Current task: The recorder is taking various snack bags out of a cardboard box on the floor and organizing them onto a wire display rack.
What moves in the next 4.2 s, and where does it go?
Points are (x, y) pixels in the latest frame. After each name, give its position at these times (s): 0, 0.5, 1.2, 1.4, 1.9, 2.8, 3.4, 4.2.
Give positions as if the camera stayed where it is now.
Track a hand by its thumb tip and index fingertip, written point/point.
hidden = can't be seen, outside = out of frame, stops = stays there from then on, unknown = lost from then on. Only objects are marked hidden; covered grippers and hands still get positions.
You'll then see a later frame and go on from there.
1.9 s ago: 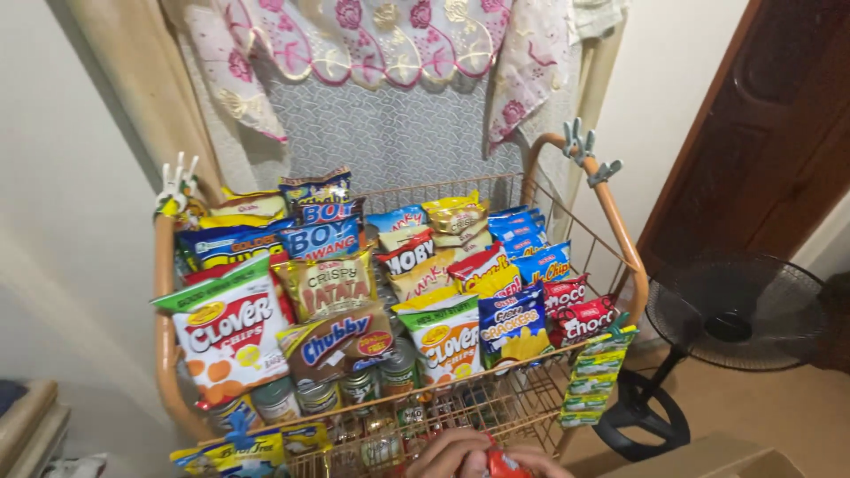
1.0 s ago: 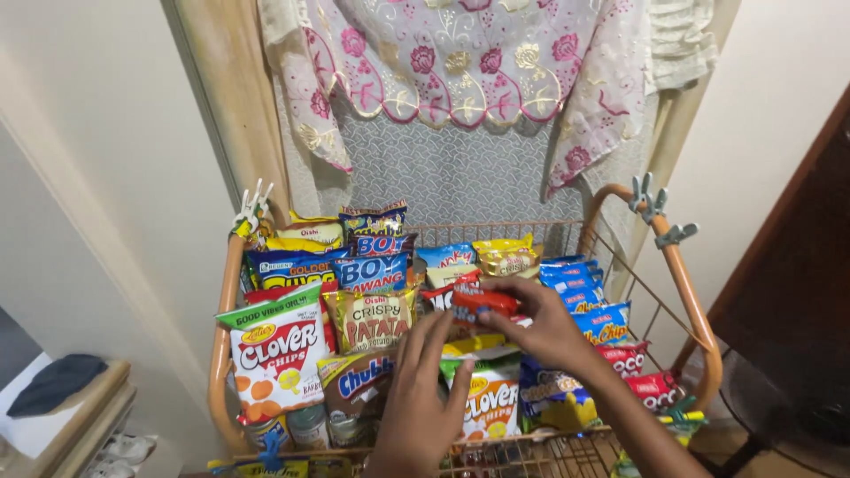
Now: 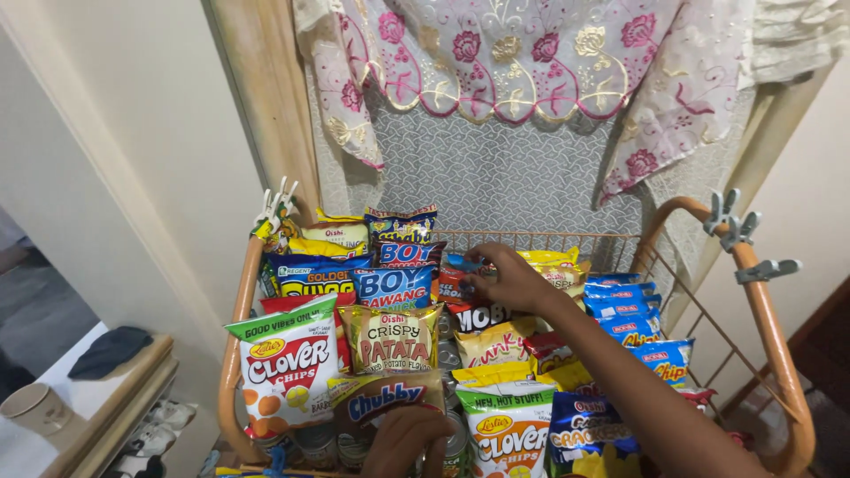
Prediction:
left hand: (441, 432)/(444, 426) outside/(478, 451) outside outside outside outside outside outside
right hand: (467, 280)/(470, 258) (541, 401)/(536, 389) outside outside outside outside outside outside

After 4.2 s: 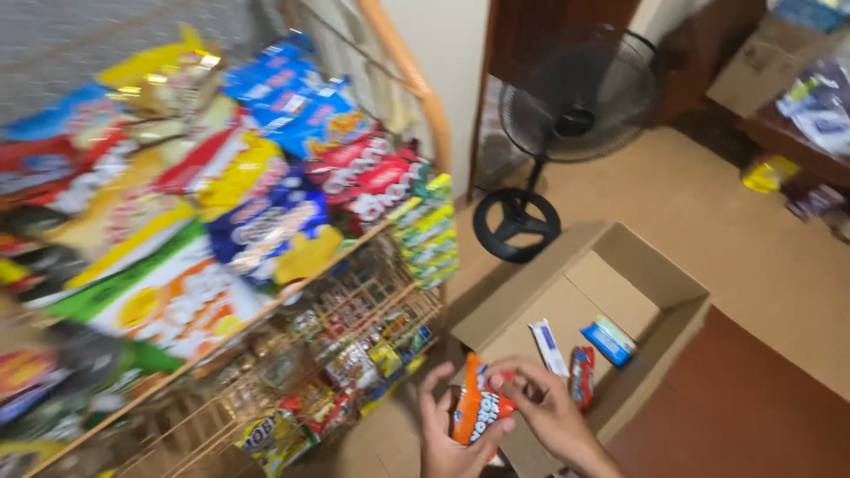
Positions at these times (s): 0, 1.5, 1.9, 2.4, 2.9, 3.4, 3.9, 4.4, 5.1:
red-orange Milkee Polvoron pack: (477, 402) (20, 217) (69, 160) (86, 171) (54, 184) (31, 210) stops
left hand: (510, 420)/(461, 372) (20, 251)/outside (68, 216)/(69, 187) (98, 224)/(95, 236) (21, 240)/(12, 205) (29, 394)/outside (409, 379)/(409, 345) (532, 385)/(531, 372) (562, 416)/(558, 387)
right hand: (501, 383)/(497, 366) (88, 221)/(64, 172) (108, 175)/(81, 152) (106, 183)/(106, 163) (82, 158)/(75, 126) (167, 297)/(160, 277) (427, 373)/(420, 360) (548, 380)/(543, 363) (558, 383)/(580, 375)

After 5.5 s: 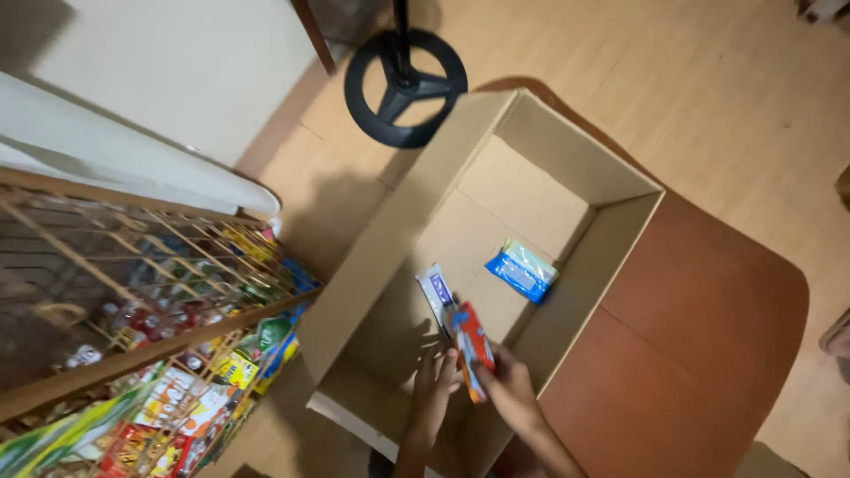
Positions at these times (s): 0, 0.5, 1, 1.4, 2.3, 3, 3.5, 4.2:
red-orange Milkee Polvoron pack: (471, 349) (404, 464) outside hidden hidden hidden hidden hidden
left hand: (448, 354)/(447, 343) (364, 470)/(352, 432) outside unknown
right hand: (477, 365)/(477, 342) (475, 477)/(467, 428) outside unknown

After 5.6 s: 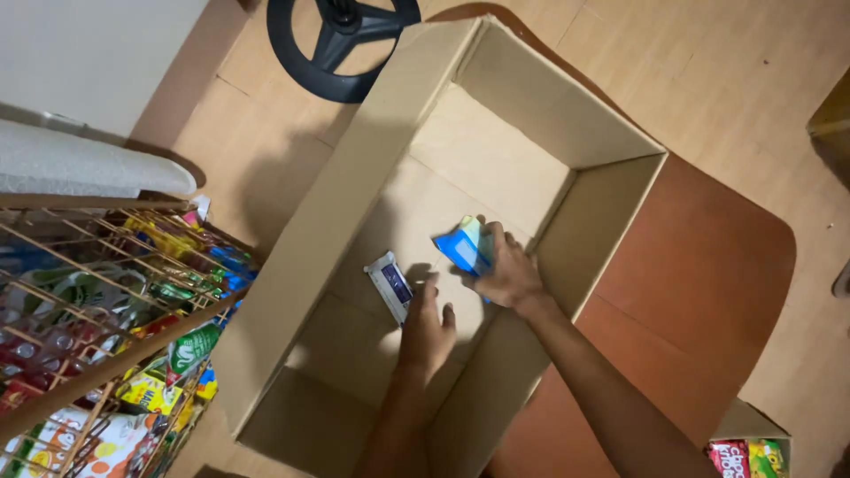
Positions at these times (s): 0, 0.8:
blue and pale green snack packs: (466, 250) (397, 372)
left hand: (449, 309)/(441, 279) (369, 377)/(374, 360)
right hand: (457, 280)/(484, 231) (430, 361)/(422, 346)

